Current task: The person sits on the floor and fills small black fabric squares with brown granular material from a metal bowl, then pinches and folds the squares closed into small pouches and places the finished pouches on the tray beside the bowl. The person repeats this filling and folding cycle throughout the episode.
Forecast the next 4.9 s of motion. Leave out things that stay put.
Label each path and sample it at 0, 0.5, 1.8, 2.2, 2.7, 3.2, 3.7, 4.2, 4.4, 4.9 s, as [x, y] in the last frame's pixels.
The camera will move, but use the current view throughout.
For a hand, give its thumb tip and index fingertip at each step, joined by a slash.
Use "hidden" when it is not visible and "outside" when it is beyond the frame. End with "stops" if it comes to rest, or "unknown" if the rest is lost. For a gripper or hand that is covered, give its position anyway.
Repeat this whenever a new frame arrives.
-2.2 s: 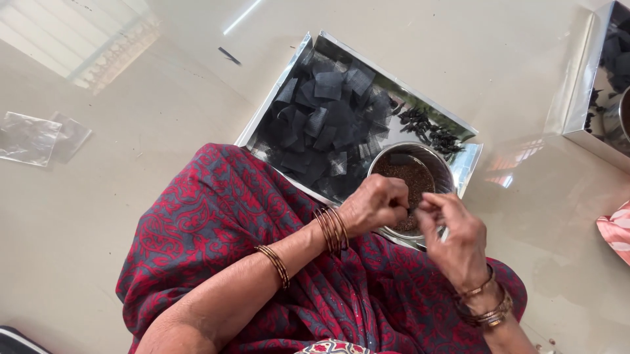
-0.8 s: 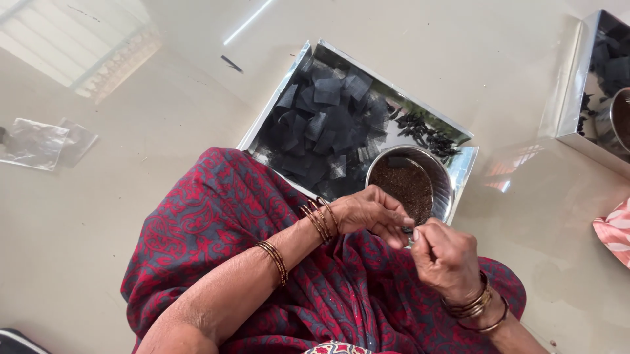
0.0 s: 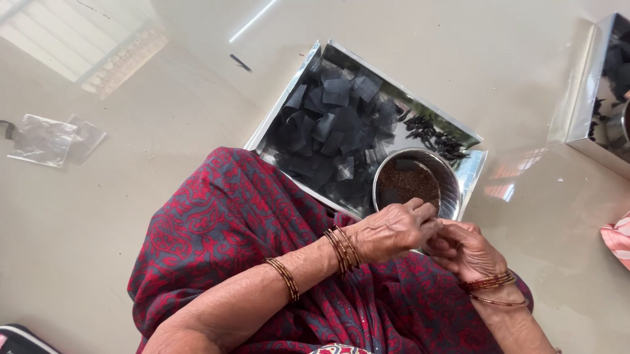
small black fabric pouch: [424, 229] [429, 227] hidden [424, 238] [420, 248] [430, 237] hidden hidden hidden hidden
left hand: [418, 242]/[434, 225] [417, 234]/[417, 226] [403, 256]/[426, 242] [410, 234]/[417, 233] [416, 243]/[416, 247] [421, 246]/[430, 243] [410, 258]/[426, 240] [409, 236]/[429, 218] [409, 243]/[449, 211] [401, 175]/[424, 137]
right hand: [446, 222]/[440, 234] [439, 227]/[436, 223] [430, 240]/[423, 247] [426, 248]/[431, 228] [442, 266]/[426, 235] [438, 245]/[436, 239] [437, 237]/[434, 237] [427, 224]/[425, 231] [432, 222]/[427, 235] [451, 149]/[451, 155]

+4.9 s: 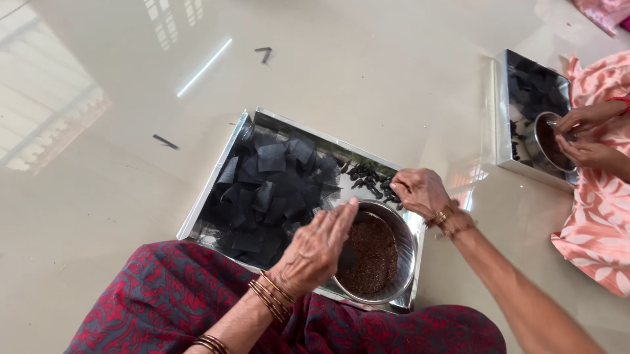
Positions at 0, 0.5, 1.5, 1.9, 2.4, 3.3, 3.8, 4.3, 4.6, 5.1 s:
black fabric square: hidden hidden hidden hidden hidden [366, 258] [370, 264] [365, 271] [368, 264] [367, 249]
left hand: [337, 238]/[349, 198] [253, 205]/[242, 197] [281, 249]/[277, 232] [282, 233]/[276, 229] [330, 242]/[321, 246] [348, 251]/[350, 243] [356, 268]/[358, 246] [355, 265]/[354, 258] [354, 260]/[353, 259] [344, 242]/[352, 243]
right hand: [393, 184]/[395, 191] [400, 181]/[396, 180] [413, 233]/[408, 232] [406, 234]/[400, 232] [335, 263]/[331, 242] [385, 254]/[382, 241] [399, 251]/[381, 250] [380, 264]/[381, 239] [381, 264]/[381, 245] [381, 258]/[382, 248]

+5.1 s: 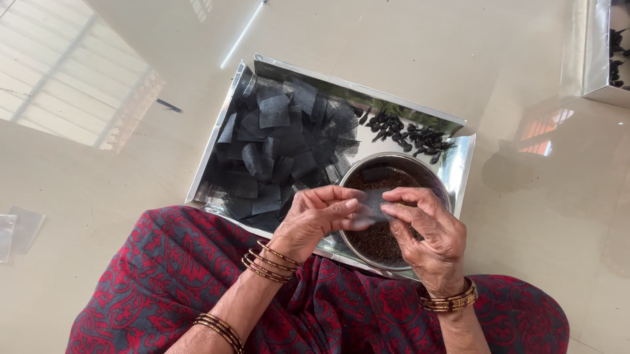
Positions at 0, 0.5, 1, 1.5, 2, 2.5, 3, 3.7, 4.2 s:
black fabric square: [373, 206] [373, 219] [371, 218] [370, 217] [362, 208] [394, 220] [417, 208] [392, 212] hidden
black fabric square: hidden hidden hidden hidden hidden hidden [383, 216] [384, 237] hidden
left hand: [349, 199]/[360, 200] [356, 209]/[362, 208] [357, 214]/[359, 211] [352, 214]/[358, 213] [348, 207]/[353, 205] [371, 211]/[378, 208] [370, 213]/[376, 208] [366, 229]/[384, 212] [310, 191]/[312, 164]
right hand: [388, 216]/[386, 204] [391, 211]/[385, 212] [377, 220]/[376, 211] [399, 205]/[399, 208] [374, 227]/[377, 228] [403, 211]/[401, 206] [423, 199]/[424, 196] [392, 203]/[394, 200] [394, 203]/[394, 205]

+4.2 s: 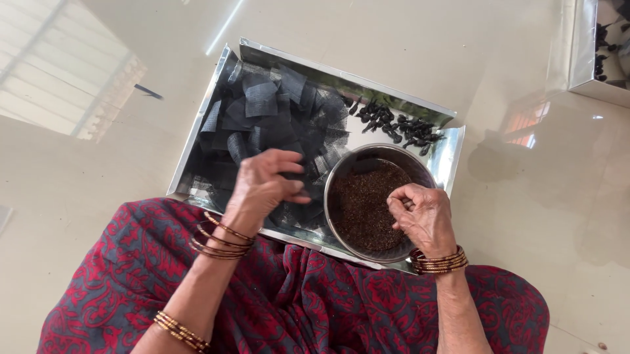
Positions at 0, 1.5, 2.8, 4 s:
black fabric square: hidden [376, 211] [367, 206] [357, 200]
left hand: [304, 186]/[306, 158] [372, 209]/[377, 207] [352, 204]/[362, 198] [340, 204]/[353, 200]
right hand: [388, 199]/[388, 200] [384, 209]/[385, 208] [392, 218]/[391, 217] [382, 206]/[374, 213]

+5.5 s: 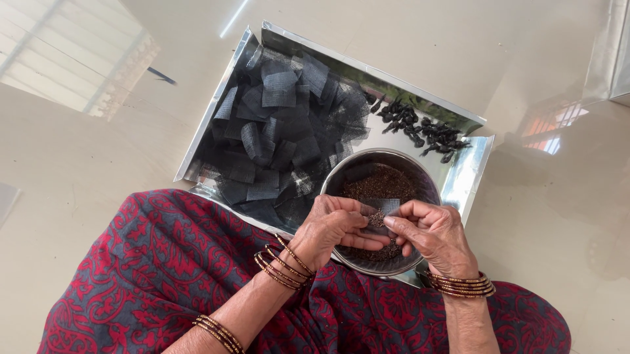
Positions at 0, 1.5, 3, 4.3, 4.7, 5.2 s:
left hand: [364, 216]/[378, 216] [362, 223]/[364, 209] [371, 230]/[369, 221] [372, 222]/[370, 215] [370, 218]/[369, 212] [369, 217]/[369, 209]
right hand: [389, 221]/[388, 221] [395, 215]/[393, 215] [388, 217]/[386, 216] [396, 220]/[392, 209] [387, 241]/[385, 211] [383, 236]/[386, 214]

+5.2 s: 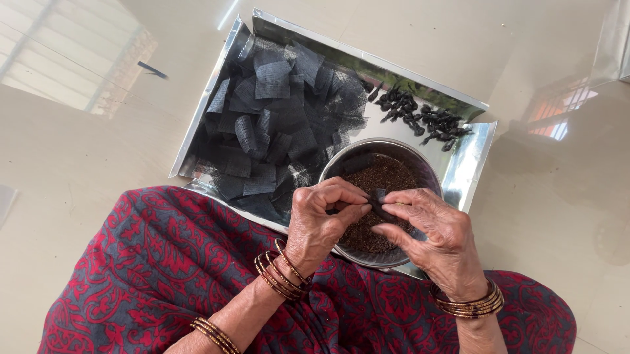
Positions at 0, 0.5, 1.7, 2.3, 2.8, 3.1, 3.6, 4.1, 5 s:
left hand: [367, 209]/[367, 202] [371, 211]/[370, 206] [371, 213]/[370, 206] [376, 219]/[371, 210] [375, 215]/[374, 207] [363, 207]/[362, 190] [363, 201]/[366, 196] [370, 206]/[369, 196] [369, 207]/[373, 196]
right hand: [381, 228]/[384, 206] [393, 213]/[395, 208] [389, 220]/[393, 212] [387, 222]/[385, 200] [386, 216]/[383, 203] [397, 206]/[396, 192] [392, 211]/[390, 196] [382, 216]/[381, 204] [382, 213]/[386, 204]

